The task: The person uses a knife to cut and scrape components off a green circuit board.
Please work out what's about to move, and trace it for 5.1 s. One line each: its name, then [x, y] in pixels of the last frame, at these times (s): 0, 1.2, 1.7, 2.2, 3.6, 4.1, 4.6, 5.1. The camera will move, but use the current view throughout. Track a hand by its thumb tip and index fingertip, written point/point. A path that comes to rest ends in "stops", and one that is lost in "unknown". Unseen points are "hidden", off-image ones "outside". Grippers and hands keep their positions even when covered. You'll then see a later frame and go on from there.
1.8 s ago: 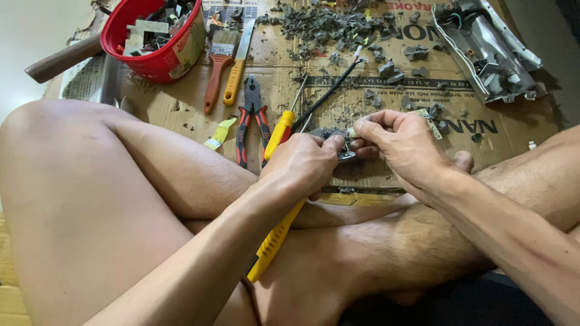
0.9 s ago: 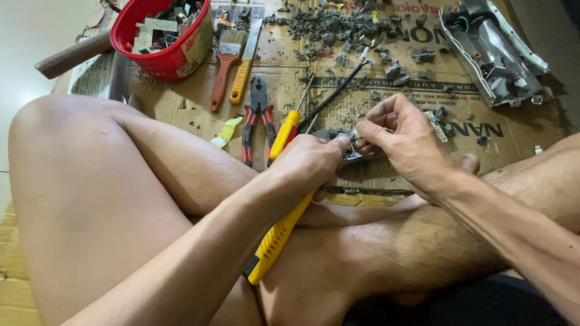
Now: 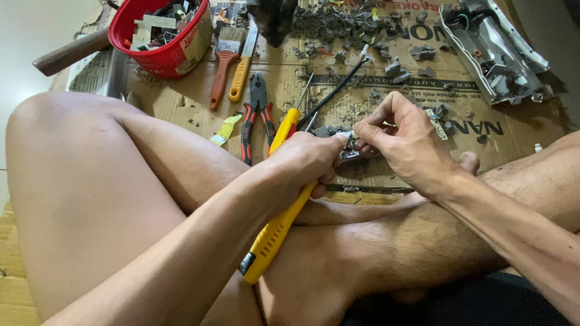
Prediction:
yellow utility knife: [282, 222] [274, 205] [279, 206] [274, 218] [283, 218] [282, 217] [273, 206] [286, 209]
small cream-colored capacitor: [353, 135] [350, 138] [353, 131] [353, 140] [366, 127] [358, 132] [365, 128] [354, 131]
left hand: [345, 141]/[344, 164] [339, 143]/[337, 154] [344, 136]/[341, 154] [341, 141]/[334, 158] [347, 134]/[338, 168] [347, 132]/[331, 173] [351, 136]/[332, 159] [361, 140]/[348, 144]
right hand: [359, 121]/[371, 121] [355, 135]/[370, 136] [362, 131]/[375, 131] [358, 145]/[366, 132] [354, 133]/[362, 106] [364, 130]/[366, 104] [365, 129]/[366, 101] [366, 126]/[363, 112]

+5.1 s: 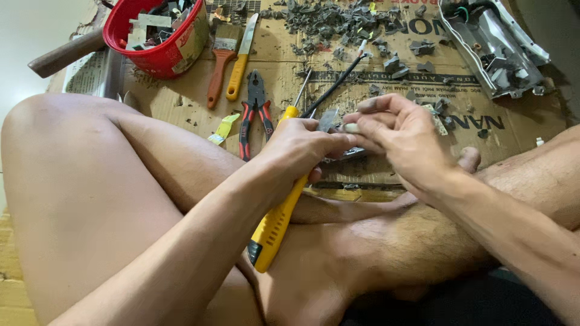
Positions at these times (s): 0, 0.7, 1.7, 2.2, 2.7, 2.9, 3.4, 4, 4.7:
yellow utility knife: [284, 208] [282, 213] [287, 220] [287, 222] [283, 222] [281, 221] [268, 200] [276, 213] [273, 209]
left hand: [357, 137]/[345, 141] [332, 124]/[341, 150] [340, 134]/[341, 164] [338, 134]/[333, 155] [339, 136]/[334, 159] [336, 137]/[338, 166] [328, 137]/[330, 155] [334, 131]/[333, 158] [334, 136]/[336, 163]
right hand: [363, 123]/[360, 109] [356, 125]/[356, 134] [360, 123]/[363, 134] [359, 125]/[359, 139] [353, 125]/[349, 139] [356, 128]/[351, 138] [353, 127]/[349, 135] [354, 130]/[352, 128] [358, 134]/[357, 128]

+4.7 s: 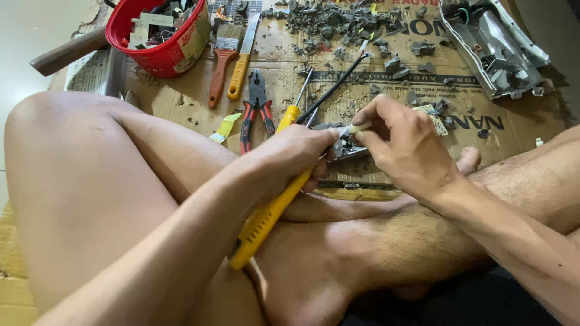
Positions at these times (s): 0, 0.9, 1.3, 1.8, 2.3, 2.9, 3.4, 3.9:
yellow utility knife: [275, 206] [282, 216] [282, 216] [283, 217] [283, 220] [279, 219] [280, 218] [288, 216]
right hand: [359, 132]/[358, 127] [365, 120]/[357, 117] [366, 115]/[362, 125] [366, 117]/[360, 132] [364, 119]/[365, 135] [352, 121]/[354, 133] [353, 121]/[355, 132] [365, 108]/[364, 118]

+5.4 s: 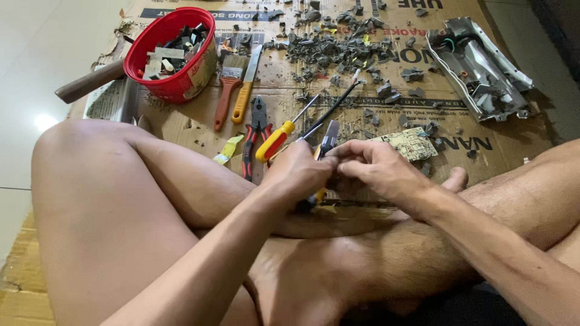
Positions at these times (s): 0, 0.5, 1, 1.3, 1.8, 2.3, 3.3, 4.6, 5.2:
yellow utility knife: [317, 181] [220, 95] [217, 111] stops
yellow and red screwdriver: [282, 133] [282, 133] [278, 124] [277, 123] [293, 112] [283, 118] [267, 128] stops
amber-handled screwdriver: [300, 140] [300, 140] [300, 140] [300, 140] [311, 117] [327, 97] hidden hidden hidden
left hand: [339, 162]/[319, 170] [235, 127]/[219, 97] [277, 140]/[265, 139] [289, 131]/[273, 119] [300, 141]/[297, 148] [322, 128]/[306, 149] [321, 167]/[317, 170] [320, 139]/[310, 149] [303, 177]/[311, 172]
right hand: [333, 170]/[320, 163] [332, 175]/[339, 143] [334, 173]/[328, 137] [334, 173]/[343, 141] [332, 171]/[346, 144] stops

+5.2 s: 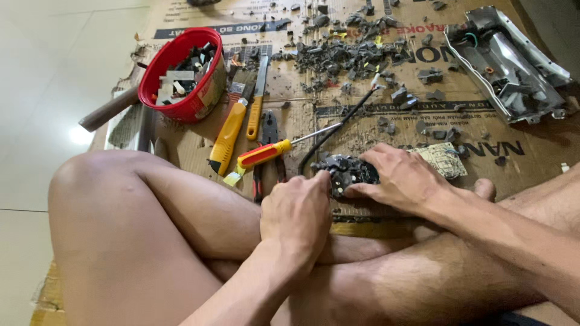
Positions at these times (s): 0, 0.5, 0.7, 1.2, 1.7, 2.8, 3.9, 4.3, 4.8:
yellow utility knife: [230, 129] [230, 129] [230, 129] [230, 129] [230, 129] [230, 129] [230, 129] [232, 120] [253, 112]
small pale component with gray residue: hidden hidden hidden [347, 144] [347, 163] [363, 146] [376, 147] [372, 144] [366, 147]
yellow and red screwdriver: [276, 149] [276, 149] [276, 149] [276, 149] [276, 149] [276, 149] [280, 185] [277, 203] [277, 203]
amber-handled screwdriver: hidden hidden hidden [327, 157] hidden hidden [304, 160] stops
gray potting compound chunk: hidden hidden hidden [360, 143] [343, 147] [301, 98] [296, 84] stops
left hand: [317, 197]/[325, 189] [331, 180]/[335, 184] [324, 169]/[332, 172] [324, 161]/[325, 163] [342, 161]/[335, 158] [314, 146]/[309, 140] [309, 163]/[303, 168] [271, 138]/[261, 129] [276, 131]/[262, 122]
right hand: [350, 184]/[362, 159] [355, 185]/[364, 158] [355, 188]/[362, 159] [339, 159]/[365, 135] [344, 172]/[343, 157] [370, 149]/[356, 137] [379, 139]/[368, 145] [368, 143]/[368, 152] [369, 147]/[364, 147]

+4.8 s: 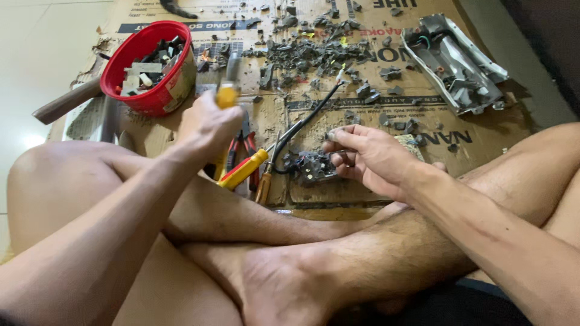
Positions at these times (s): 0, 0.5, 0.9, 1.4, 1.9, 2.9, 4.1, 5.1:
yellow utility knife: [224, 104] [268, 214] [266, 219] [267, 236] [279, 247] [276, 245] [276, 249] [259, 236]
small pale component with gray residue: [332, 135] [327, 135] [325, 137] [322, 145] [316, 147] [314, 152] [322, 147] [313, 156]
left hand: [245, 118]/[232, 112] [303, 156]/[305, 165] [295, 174]/[292, 175] [308, 172]/[307, 197] [312, 172]/[313, 212] [309, 172]/[314, 193] [308, 170]/[318, 189] [308, 174]/[306, 192]
right hand: [335, 134]/[330, 135] [332, 133]/[329, 137] [330, 132]/[326, 139] [323, 138]/[321, 149] [317, 141]/[315, 150] [311, 153]/[309, 153] [320, 148]/[326, 134] [320, 153]/[327, 149]

